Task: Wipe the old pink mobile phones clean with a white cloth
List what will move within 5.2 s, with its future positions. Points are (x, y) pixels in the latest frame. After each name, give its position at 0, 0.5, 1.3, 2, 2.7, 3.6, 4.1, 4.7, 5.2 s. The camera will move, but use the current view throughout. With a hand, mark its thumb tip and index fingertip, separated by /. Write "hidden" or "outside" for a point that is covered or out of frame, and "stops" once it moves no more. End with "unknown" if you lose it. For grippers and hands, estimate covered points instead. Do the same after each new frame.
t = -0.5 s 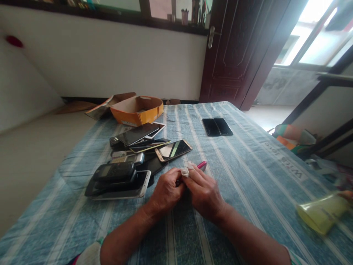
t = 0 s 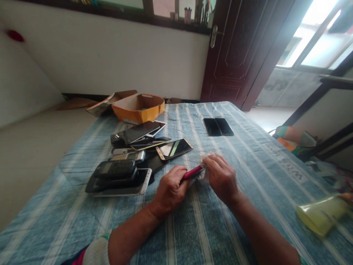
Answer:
pink mobile phone: (191, 174) (189, 175) (187, 176) (201, 166) (188, 175) (186, 176) (200, 165) (189, 172) (203, 163)
white cloth: (203, 171) (199, 171) (194, 173) (186, 174) (197, 171) (192, 175) (183, 174) (200, 171) (185, 171)
right hand: (208, 164)/(199, 161) (203, 169)/(195, 171) (197, 173)/(191, 178) (186, 182)/(180, 186) (199, 170)/(193, 172) (195, 174)/(188, 176) (186, 178)/(179, 186) (205, 165)/(197, 166) (189, 175)/(180, 179)

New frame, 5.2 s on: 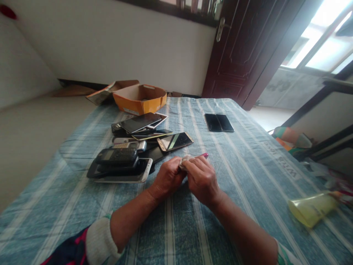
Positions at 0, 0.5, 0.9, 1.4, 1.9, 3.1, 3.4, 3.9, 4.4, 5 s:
pink mobile phone: (203, 156) (189, 163) (186, 165) (184, 166) (185, 164) (191, 162) (192, 162) (190, 162) (185, 164) (194, 165)
white cloth: (185, 162) (202, 163) (192, 165) (188, 162) (199, 168) (218, 162) (217, 157) (206, 161) (191, 158) (214, 162)
right hand: (189, 166)/(180, 169) (206, 156)/(198, 158) (197, 161)/(189, 163) (192, 162)/(184, 166) (201, 156)/(201, 149) (221, 149)/(215, 146) (221, 149)/(221, 140) (210, 156)/(201, 153) (192, 167)/(182, 163) (221, 150)/(213, 148)

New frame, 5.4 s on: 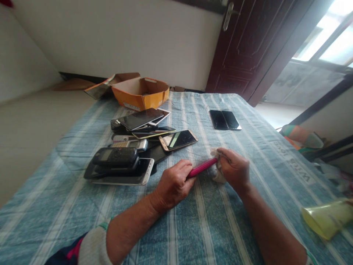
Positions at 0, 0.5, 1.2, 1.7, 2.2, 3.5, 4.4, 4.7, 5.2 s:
white cloth: (218, 167) (219, 167) (214, 179) (207, 188) (208, 187) (217, 173) (214, 175) (214, 175) (215, 178)
right hand: (223, 155)/(215, 151) (221, 154)/(217, 147) (209, 163)/(209, 149) (201, 170)/(205, 151) (203, 170)/(203, 153) (214, 158)/(214, 154) (211, 162)/(210, 157) (211, 163)/(210, 157) (212, 165)/(211, 158)

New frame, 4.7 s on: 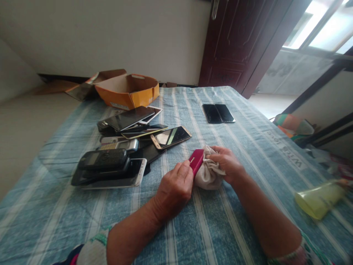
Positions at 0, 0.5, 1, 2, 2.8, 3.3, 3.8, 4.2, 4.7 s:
white cloth: (209, 170) (210, 173) (208, 179) (204, 192) (206, 183) (209, 169) (225, 152) (218, 170) (211, 173)
right hand: (206, 158)/(204, 152) (206, 160)/(205, 153) (205, 164)/(203, 155) (199, 176)/(198, 169) (206, 166)/(203, 157) (209, 154)/(206, 150) (231, 142)/(231, 138) (213, 157)/(212, 151) (207, 157)/(208, 153)

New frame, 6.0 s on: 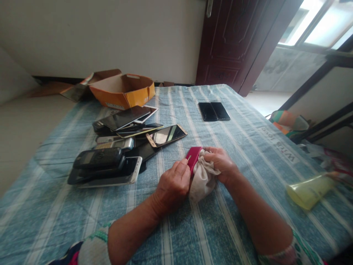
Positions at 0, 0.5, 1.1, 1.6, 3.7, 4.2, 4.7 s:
pink mobile phone: (192, 158) (192, 158) (192, 158) (192, 158) (185, 159) (186, 159) (182, 165)
white cloth: (203, 177) (198, 189) (197, 196) (204, 197) hidden (221, 158) (194, 184)
left hand: (191, 173)/(191, 167) (190, 173)/(190, 167) (190, 173)/(189, 168) (189, 171)/(189, 167) (184, 167)/(186, 167) stops
right hand: (201, 160)/(198, 152) (196, 169)/(194, 162) (193, 177)/(190, 166) (198, 177)/(191, 162) unknown

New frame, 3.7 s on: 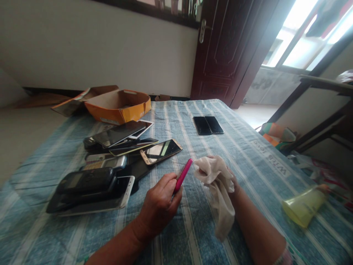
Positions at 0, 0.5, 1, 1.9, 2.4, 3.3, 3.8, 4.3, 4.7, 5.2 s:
pink mobile phone: (182, 177) (182, 178) (179, 184) (178, 181) (178, 180) (181, 173) (178, 175) (178, 173) (178, 173) (177, 176)
white cloth: hidden (218, 176) (191, 205) (194, 195) (194, 196) (200, 189) (194, 194) (195, 193) (194, 199) (192, 202)
left hand: (181, 187)/(182, 186) (181, 188)/(183, 185) (178, 188)/(183, 185) (178, 186)/(182, 182) (178, 185)/(181, 183) (182, 181)/(181, 180) (183, 176)/(181, 176) (183, 174)/(182, 175) (182, 176)/(182, 177) (180, 177)/(181, 179)

